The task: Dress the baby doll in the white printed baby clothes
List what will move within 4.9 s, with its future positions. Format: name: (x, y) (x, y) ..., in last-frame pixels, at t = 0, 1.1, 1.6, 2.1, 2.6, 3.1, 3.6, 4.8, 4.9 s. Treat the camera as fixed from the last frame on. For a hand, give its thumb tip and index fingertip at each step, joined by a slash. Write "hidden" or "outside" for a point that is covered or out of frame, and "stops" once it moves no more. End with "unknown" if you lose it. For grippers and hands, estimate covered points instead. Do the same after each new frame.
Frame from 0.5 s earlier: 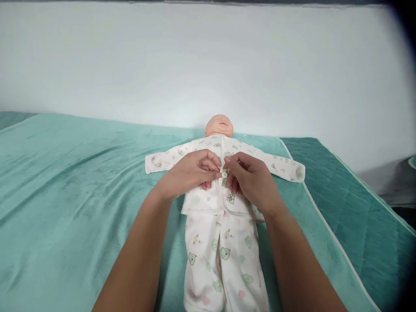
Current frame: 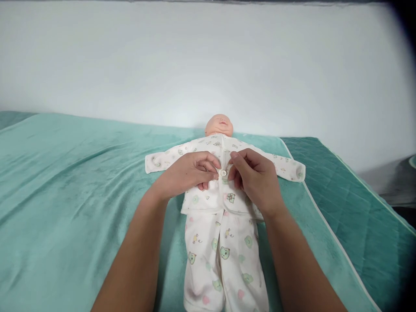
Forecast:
left hand: (220, 177)/(221, 172) (223, 170)/(217, 178) (218, 159)/(210, 171) (204, 147)/(209, 142) (221, 146)/(227, 135) (220, 147)/(226, 140) (220, 147)/(228, 140) (212, 148)/(224, 149) (212, 148)/(222, 147)
right hand: (232, 153)/(231, 169) (228, 156)/(230, 172) (240, 151)/(235, 163) (225, 160)/(222, 144) (224, 154)/(219, 140) (223, 148)/(218, 142) (226, 147)/(219, 138) (229, 152)/(221, 150) (227, 154)/(219, 148)

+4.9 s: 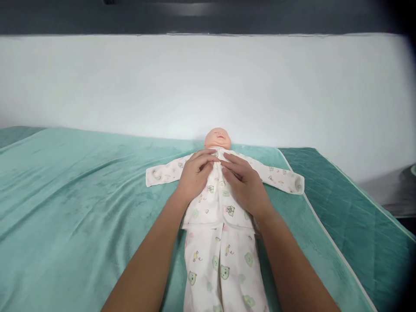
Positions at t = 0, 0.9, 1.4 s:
left hand: (211, 163)/(221, 162) (150, 184)/(150, 167) (152, 219)/(153, 200)
right hand: (226, 169)/(218, 162) (283, 195)/(292, 184) (285, 222)/(289, 203)

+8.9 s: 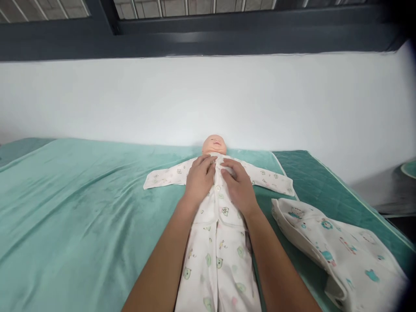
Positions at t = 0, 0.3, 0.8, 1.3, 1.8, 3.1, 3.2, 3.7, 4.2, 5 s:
left hand: (214, 165)/(219, 158) (213, 176)/(217, 167) (212, 174)/(218, 165) (213, 175)/(218, 165) (219, 186)/(219, 189) (218, 185)/(219, 183) (219, 187)/(219, 184) (173, 165)/(172, 166) (189, 166)/(188, 170) (183, 167)/(194, 163)
right hand: (226, 170)/(222, 165) (225, 179)/(221, 171) (223, 179)/(215, 170) (224, 178)/(221, 166) (223, 184)/(222, 186) (222, 184)/(220, 187) (221, 184)/(219, 189) (266, 170)/(265, 171) (241, 168)/(241, 160) (251, 165)/(243, 160)

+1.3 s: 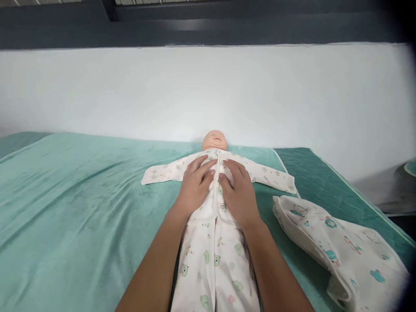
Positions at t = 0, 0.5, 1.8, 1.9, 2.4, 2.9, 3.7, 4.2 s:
left hand: (212, 171)/(218, 162) (218, 182)/(218, 186) (217, 182)/(219, 180) (218, 184)/(219, 181) (171, 160)/(170, 162) (188, 163)/(187, 166) (182, 164)/(193, 159) (177, 162)/(182, 161)
right hand: (224, 175)/(221, 163) (223, 181)/(222, 183) (222, 181)/(220, 184) (221, 181)/(219, 186) (268, 167)/(266, 168) (242, 165)/(241, 157) (252, 163)/(244, 157) (243, 173)/(232, 157)

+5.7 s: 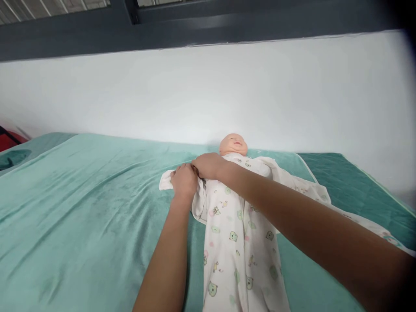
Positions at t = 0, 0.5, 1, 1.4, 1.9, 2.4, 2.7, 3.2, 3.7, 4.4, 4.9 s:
baby doll: (235, 178) (244, 181) (248, 183) (239, 184) (241, 179) (239, 178) (233, 175) (228, 172) (224, 171) (216, 172) (227, 173)
white printed baby shirt: (234, 183) (236, 189) (236, 192) (235, 189) (245, 189) (276, 192) (282, 189) (287, 191) (286, 192) (281, 195) (288, 203)
left hand: (192, 167)/(194, 170) (187, 169)/(190, 173) (184, 175)/(183, 162) (194, 174)/(195, 164) (209, 170)/(211, 157) (269, 177)/(276, 172) (264, 176)/(269, 172) (273, 181)/(276, 174) (266, 170)/(270, 165) (263, 169)/(266, 160) (280, 174)/(276, 167)
right hand: (201, 173)/(199, 173) (213, 167)/(206, 167) (216, 166)/(208, 164) (223, 166)/(214, 157) (273, 176)/(271, 165) (281, 174)/(279, 170) (289, 173)/(286, 171) (286, 171)/(285, 172) (292, 170)/(290, 171) (296, 172)/(295, 166) (293, 163)/(290, 157)

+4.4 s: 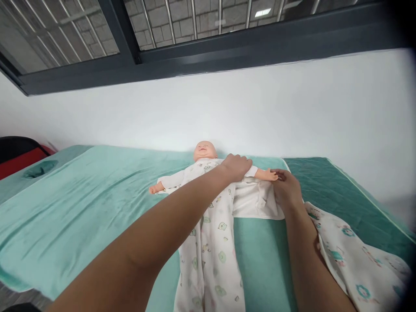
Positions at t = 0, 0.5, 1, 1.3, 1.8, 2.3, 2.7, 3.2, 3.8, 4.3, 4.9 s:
baby doll: (204, 177) (211, 178) stops
left hand: (242, 174)/(246, 166) (250, 178)/(249, 172) (198, 172)/(201, 168) (202, 177)/(201, 174) (200, 184)/(196, 188) (196, 183)/(192, 191) (193, 187)/(189, 193) (193, 185)/(192, 189) (196, 187)/(193, 191) (197, 178)/(195, 180) (192, 184)/(191, 191)
right hand: (272, 176)/(273, 171) (263, 169)/(262, 164) (224, 178)/(225, 169) (218, 186)/(223, 170) (217, 192)/(223, 182) (221, 188)/(230, 193) (227, 190)/(234, 197) (228, 199)/(232, 193) (221, 197)/(232, 193) (223, 181)/(233, 183) (226, 182)/(243, 194)

